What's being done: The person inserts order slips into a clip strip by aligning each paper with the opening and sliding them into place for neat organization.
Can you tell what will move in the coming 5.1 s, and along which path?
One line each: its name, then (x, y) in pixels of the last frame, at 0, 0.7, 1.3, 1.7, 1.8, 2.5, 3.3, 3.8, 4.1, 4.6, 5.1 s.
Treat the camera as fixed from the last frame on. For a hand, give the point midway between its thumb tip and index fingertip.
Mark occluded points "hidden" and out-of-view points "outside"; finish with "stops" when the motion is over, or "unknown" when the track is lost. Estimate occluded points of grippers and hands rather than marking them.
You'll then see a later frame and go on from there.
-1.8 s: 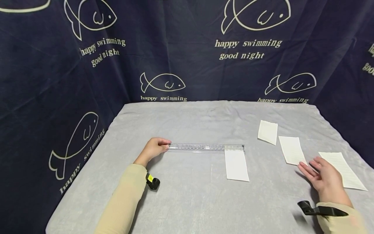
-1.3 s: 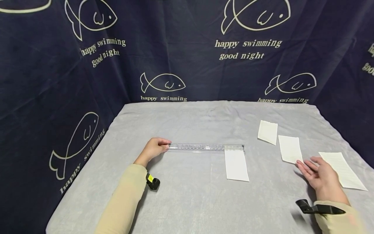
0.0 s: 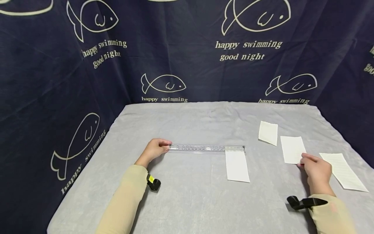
white paper order slip: (293, 150) (303, 151) (297, 149) (294, 148) (291, 147) (285, 143) (273, 140) (266, 138) (265, 138) (257, 139) (251, 141)
right hand: (304, 159) (309, 163) (305, 161) (301, 159) (300, 158) (294, 153) (282, 149) (276, 148) (273, 147) (266, 149) (260, 151)

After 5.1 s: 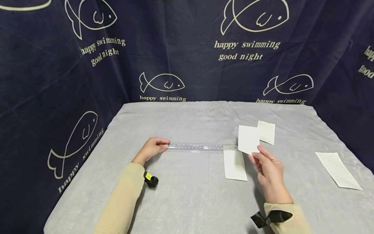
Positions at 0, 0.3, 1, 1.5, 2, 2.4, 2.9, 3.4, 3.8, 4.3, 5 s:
white paper order slip: (249, 140) (246, 140) (236, 141) (228, 142) (219, 144) (216, 145) (210, 147) (201, 149) (194, 150) (187, 153) (178, 159)
right hand: (258, 150) (255, 151) (245, 151) (238, 151) (228, 155) (225, 155) (218, 156) (210, 158) (203, 159) (197, 162) (187, 168)

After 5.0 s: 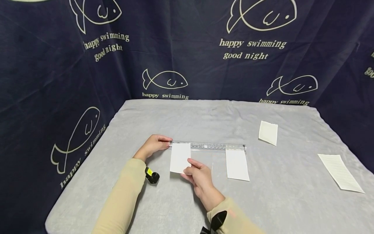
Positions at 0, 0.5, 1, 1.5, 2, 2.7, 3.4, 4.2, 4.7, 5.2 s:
white paper order slip: (181, 158) (176, 162) (176, 159) (175, 158) (178, 157) (182, 157) (186, 158) (190, 158) stops
right hand: (189, 167) (184, 170) (185, 168) (183, 166) (186, 165) (190, 166) (194, 166) (198, 167) stops

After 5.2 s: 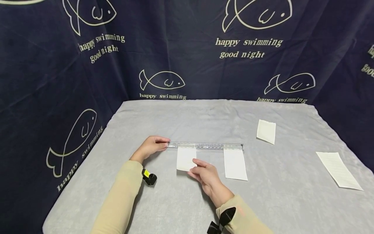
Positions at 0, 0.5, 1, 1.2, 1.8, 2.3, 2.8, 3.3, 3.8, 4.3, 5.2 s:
white paper order slip: (186, 159) (189, 158) (192, 158) (194, 159) (197, 158) (199, 159) (202, 158) (204, 158) (208, 158) (210, 158) (213, 158)
right hand: (195, 167) (197, 167) (200, 167) (202, 167) (205, 167) (207, 167) (211, 167) (214, 167) (218, 167) (220, 168) (223, 167)

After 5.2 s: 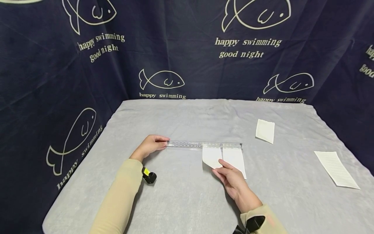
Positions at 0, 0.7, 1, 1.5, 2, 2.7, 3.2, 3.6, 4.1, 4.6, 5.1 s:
right hand: (222, 166) (222, 166) (221, 167) (221, 167) (221, 168) (223, 168) (233, 160) (248, 155) (263, 149) (274, 142) (285, 139)

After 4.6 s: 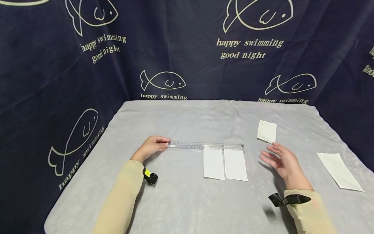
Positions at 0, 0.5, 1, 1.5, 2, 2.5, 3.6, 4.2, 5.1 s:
white paper order slip: (266, 132) (266, 132) (266, 132) (266, 132) (266, 131) (266, 129) (271, 130) (271, 130) (258, 130)
right hand: (276, 143) (287, 140) (291, 136) (283, 135) (273, 134) (270, 138) (276, 138) (276, 138) (266, 137)

